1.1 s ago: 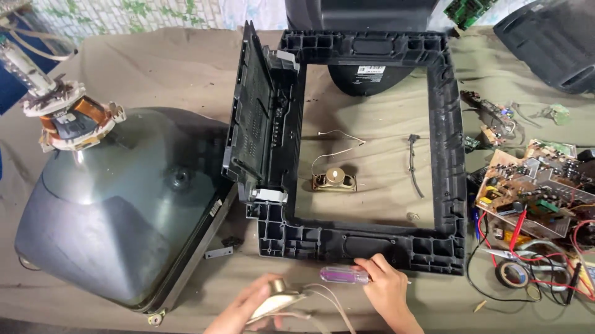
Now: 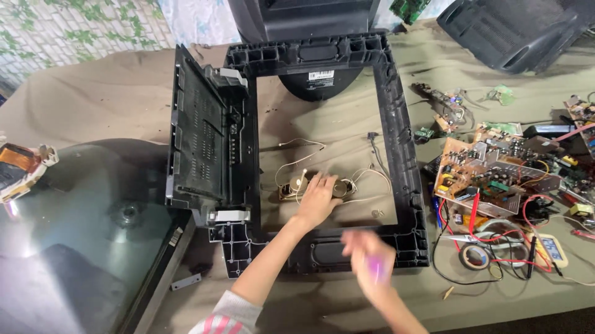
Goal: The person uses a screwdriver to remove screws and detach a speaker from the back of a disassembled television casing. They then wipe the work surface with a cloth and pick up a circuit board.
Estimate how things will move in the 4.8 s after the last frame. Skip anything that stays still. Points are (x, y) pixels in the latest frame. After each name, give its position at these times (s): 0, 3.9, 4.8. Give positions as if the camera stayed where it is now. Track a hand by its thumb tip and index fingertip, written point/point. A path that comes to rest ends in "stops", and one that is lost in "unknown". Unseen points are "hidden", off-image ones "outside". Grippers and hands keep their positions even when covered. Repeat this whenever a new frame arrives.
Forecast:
black plastic TV front frame: (311, 153) (264, 122) (174, 143)
purple-handled screwdriver: (377, 267) (371, 182) (371, 182)
left hand: (340, 202)/(336, 177) (125, 266)/(133, 254) (19, 52)/outside
right hand: (354, 241)/(348, 251) (384, 188)/(390, 187) (277, 181)/(274, 179)

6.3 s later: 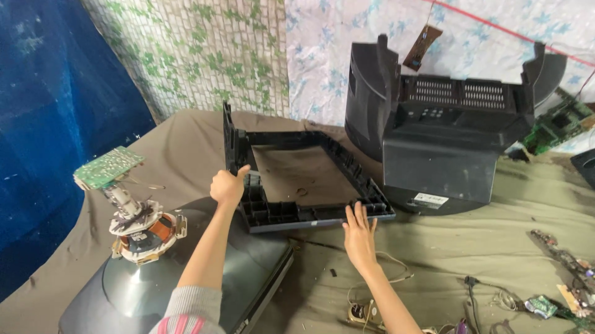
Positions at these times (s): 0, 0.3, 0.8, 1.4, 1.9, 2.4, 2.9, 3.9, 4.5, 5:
small oval speaker with white wire: (363, 314) (363, 314) (363, 314) (363, 314) (363, 314) (363, 314) (363, 314) (363, 314) (363, 314) (383, 307)
purple-handled screwdriver: (461, 328) (461, 328) (461, 328) (461, 328) (461, 328) (461, 328) (461, 328) (461, 328) outside outside
left hand: (245, 166)/(234, 185) (241, 157)/(233, 176) (247, 155)/(234, 171) (279, 154)/(268, 138) (367, 245)/(362, 222) (340, 323)/(345, 316) outside outside outside/(388, 294) outside/(419, 325)
right hand: (345, 225)/(347, 207) (342, 254)/(355, 226) (344, 286)/(351, 253) (344, 288)/(349, 261) (347, 270)/(346, 265) (383, 280)/(371, 275) outside/(405, 326) outside outside outside

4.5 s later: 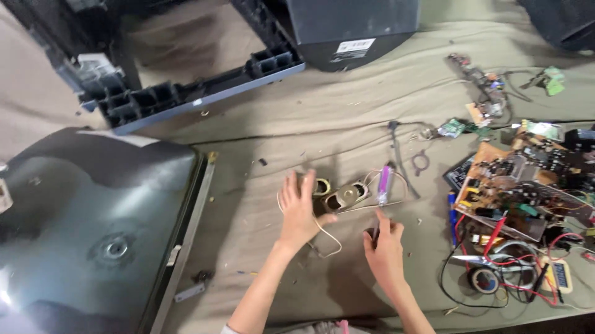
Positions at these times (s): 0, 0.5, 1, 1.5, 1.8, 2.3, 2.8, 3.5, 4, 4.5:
small oval speaker with white wire: (347, 196) (353, 192) (348, 188) (310, 198) (243, 248) (250, 310) (296, 271) (300, 236) (307, 237) (349, 255)
small oval speaker with white wire: (318, 186) (313, 180) (312, 182) (297, 192) (235, 237) (227, 289) (271, 262) (315, 231) (319, 236) (331, 243)
purple-handled screwdriver: (383, 192) (399, 205) (439, 191) (430, 195) stops
left hand: (342, 218)/(311, 172) (350, 208)/(344, 189) (345, 194)/(336, 195) (293, 203)/(296, 211) (228, 265)/(241, 261) (253, 329)/(245, 314) (269, 287)/(270, 291) (299, 247)/(315, 215) (299, 253)/(309, 238) (338, 269)/(348, 267)
right hand: (366, 235)/(377, 211) (394, 242)/(399, 213) (428, 231)/(441, 213) (359, 239)/(385, 213) (312, 253)/(324, 219) (261, 328)/(236, 284) (355, 314)/(343, 295) outside/(566, 333) (555, 321)/(553, 312) (473, 237)/(481, 221)

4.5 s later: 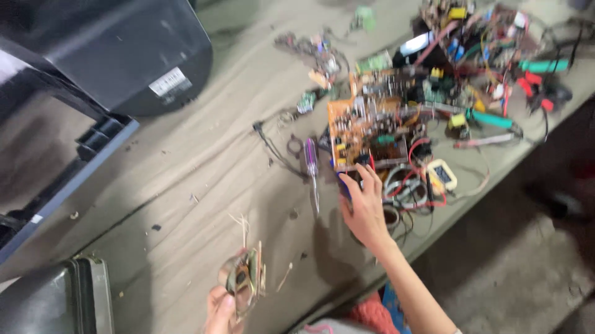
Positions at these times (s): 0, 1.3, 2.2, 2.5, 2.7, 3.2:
small oval speaker with white wire: (246, 276) (230, 270) (283, 134) (303, 131) (302, 133) hidden
small oval speaker with white wire: (230, 274) (211, 272) (275, 122) (279, 124) (287, 115) (287, 115)
large brown circuit board: (370, 125) (396, 103) (408, 101) (399, 102) (399, 104) (412, 98)
left hand: (232, 299)/(244, 289) (212, 275)/(201, 270) (318, 110)/(298, 119) (308, 125)/(299, 96) (342, 116)/(345, 96) (315, 123)/(327, 126)
right hand: (345, 193)/(343, 177) (373, 143)/(392, 118) (394, 138)/(414, 121) (390, 139)/(411, 119) (387, 140)/(409, 121) (399, 134)/(415, 120)

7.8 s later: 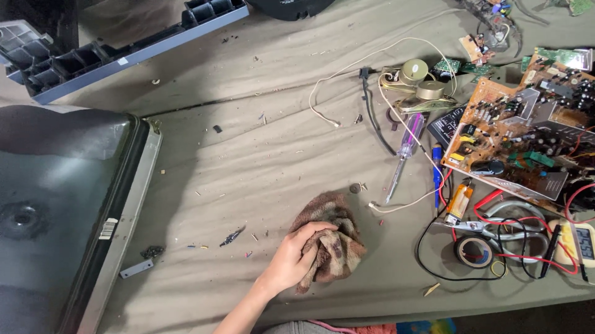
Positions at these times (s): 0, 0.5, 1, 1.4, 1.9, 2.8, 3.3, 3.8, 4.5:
brown patterned cloth: (329, 241) (329, 240) (328, 237) (331, 234) (322, 233) (293, 220) (337, 208) (291, 198) (288, 218)
left hand: (310, 243)/(333, 228) (309, 243)/(333, 226) (311, 240)/(334, 225) (310, 243)/(330, 227) (290, 228)/(297, 216) (286, 234)/(295, 211) (334, 224)/(349, 204) (286, 220)/(290, 186) (292, 263)/(293, 240)

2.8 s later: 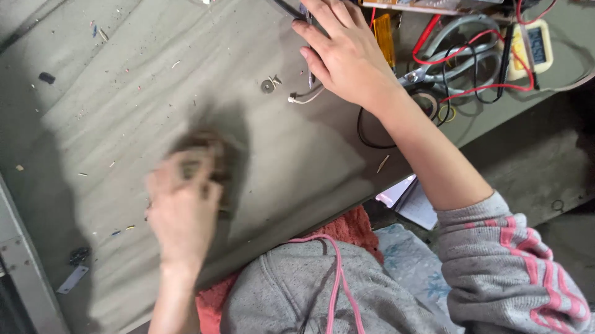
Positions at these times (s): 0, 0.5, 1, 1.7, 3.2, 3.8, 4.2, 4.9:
brown patterned cloth: (205, 165) (243, 131) (158, 151) (175, 177) (271, 99) (168, 112) (220, 25) outside
left hand: (204, 185)/(201, 153) (250, 152)/(255, 120) (174, 180)/(142, 136) (213, 224)/(193, 204) (206, 264)/(125, 238) (207, 272)/(147, 243) (200, 279)/(142, 232) outside
right hand: (303, 48)/(298, 27) (297, 52)/(286, 31) (282, 87)/(276, 75) (221, 103)/(219, 106) (278, 114)/(264, 71) (195, 142)/(166, 123) (224, 21)/outside outside

